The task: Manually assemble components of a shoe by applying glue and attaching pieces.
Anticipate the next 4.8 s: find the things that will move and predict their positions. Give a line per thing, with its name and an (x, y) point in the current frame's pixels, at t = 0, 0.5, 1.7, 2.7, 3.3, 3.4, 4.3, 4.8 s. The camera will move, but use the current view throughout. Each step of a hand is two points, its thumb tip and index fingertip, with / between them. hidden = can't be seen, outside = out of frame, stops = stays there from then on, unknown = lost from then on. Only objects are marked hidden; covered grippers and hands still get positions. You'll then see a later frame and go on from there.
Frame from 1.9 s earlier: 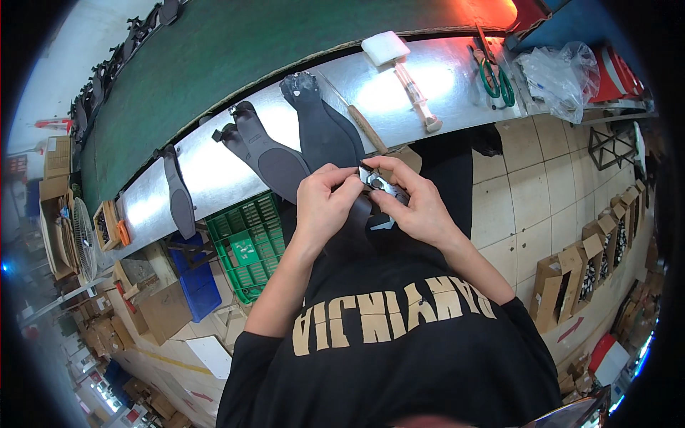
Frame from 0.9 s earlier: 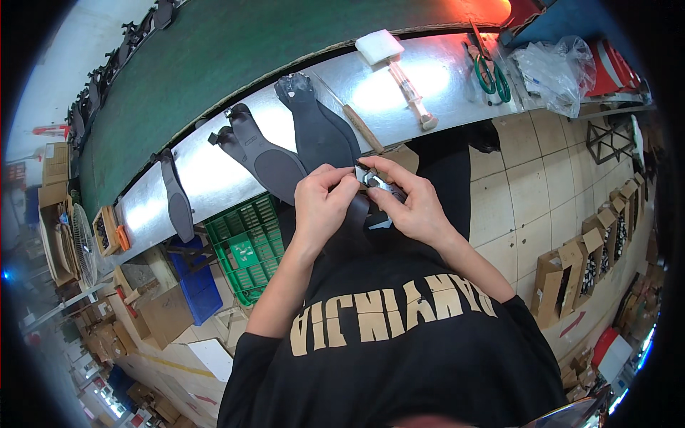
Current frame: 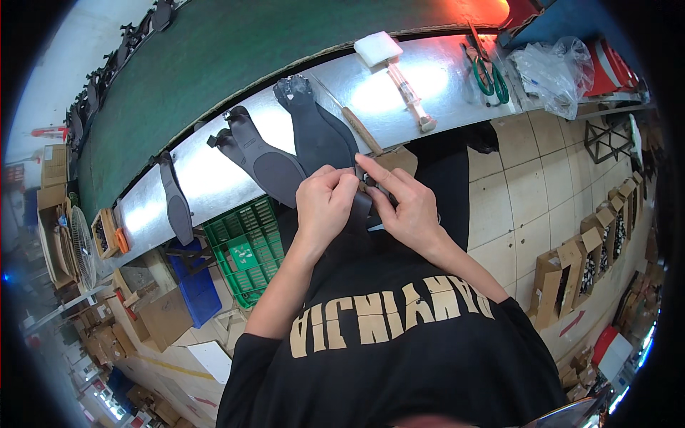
silver and black utility knife: (379, 187) (406, 141) (383, 187) (381, 171) (368, 159) (413, 116) (419, 74) (429, 81)
dark heeled shoe sole: (354, 219) (340, 220) (353, 221) (351, 217) (335, 216) (345, 218) (309, 219) (316, 197)
left hand: (348, 174)/(352, 176) (329, 170)/(343, 185) (352, 182)/(356, 170) (342, 175)/(349, 177) (335, 171)/(340, 173) (345, 169)/(349, 171) (315, 216)/(309, 178) (332, 196)/(316, 169)
right hand: (372, 191)/(362, 160) (403, 150)/(393, 118) (375, 197)/(365, 165) (387, 174)/(373, 144) (379, 165)/(369, 135) (416, 123)/(412, 97) (406, 94)/(405, 77) (410, 106)/(407, 78)

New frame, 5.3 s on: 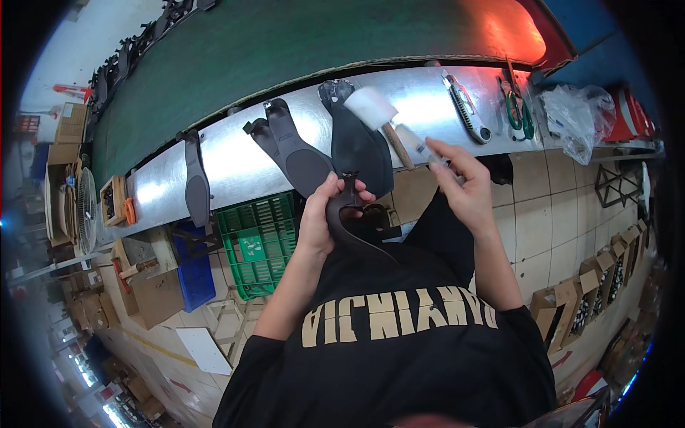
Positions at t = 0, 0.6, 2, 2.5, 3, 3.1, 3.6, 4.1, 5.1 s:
clear glue syringe: (430, 155) (422, 206) (443, 206) (450, 202) (451, 204) (452, 202) stops
white foam block: (370, 107) (367, 173) (379, 167) (390, 166) (392, 167) stops
dark heeled shoe sole: (342, 216) (341, 213) (367, 219) (377, 216) (377, 216) (378, 216) (385, 217) (387, 218) (379, 218)
left hand: (332, 176)/(358, 184) (333, 180)/(358, 181) (365, 181)/(381, 185) (375, 181)/(392, 187) (375, 180)/(390, 189) (377, 181)/(393, 187) (383, 184)/(392, 184) (385, 184)/(394, 184) (376, 180)/(385, 180)
right hand: (438, 165)/(433, 142) (436, 198)/(419, 194) (459, 210)/(445, 199) (465, 206)/(451, 196) (466, 207)/(452, 196) (465, 207)/(452, 196) (470, 206)/(458, 193) stops

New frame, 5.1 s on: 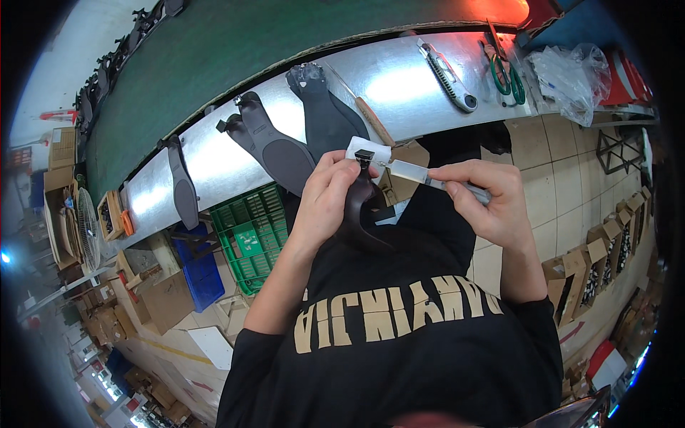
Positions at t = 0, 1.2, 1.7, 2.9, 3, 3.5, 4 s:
clear glue syringe: (433, 180) (434, 183) (432, 181) (436, 183) (438, 182) (449, 184) (452, 180)
dark heeled shoe sole: (359, 203) (358, 203) (360, 203) (365, 203) (369, 203) (384, 204) (387, 204)
left hand: (350, 164)/(363, 163) (350, 164)/(370, 172) (353, 166)/(374, 176) (357, 166)/(375, 173) (362, 167)/(376, 171) (374, 171)/(374, 161) (374, 168)/(379, 165)
right hand: (455, 186)/(440, 173) (455, 188)/(440, 175) (452, 187)/(438, 175) (456, 187)/(441, 175) (459, 187)/(444, 174) (468, 191)/(454, 179) (471, 188)/(457, 176)

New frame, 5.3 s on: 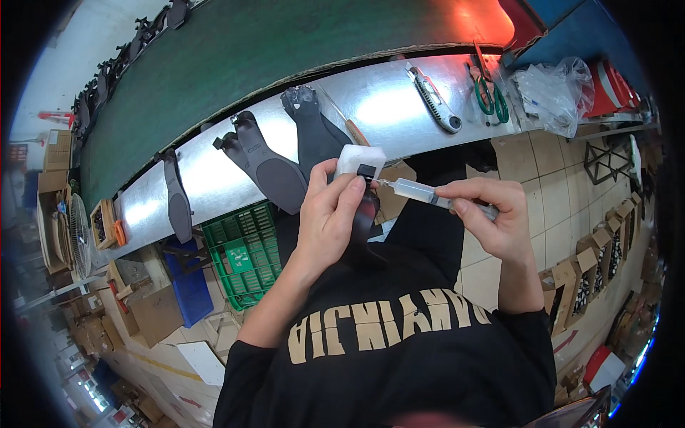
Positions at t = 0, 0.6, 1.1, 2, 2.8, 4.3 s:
clear glue syringe: (440, 198) (437, 203) (442, 201) (454, 196) (446, 196) (446, 197)
white foam block: (361, 160) (362, 160) (363, 157) (370, 136) (362, 136) (353, 135)
left hand: (356, 184)/(369, 182) (356, 192)/(370, 182) (361, 192)/(368, 179) (370, 185)/(381, 160) (367, 184)/(375, 159) (358, 181)/(366, 153)
right hand: (461, 202)/(445, 193) (457, 207)/(442, 197) (462, 206)/(446, 194) (475, 202)/(459, 189) (470, 203)/(451, 191) (469, 202)/(450, 191)

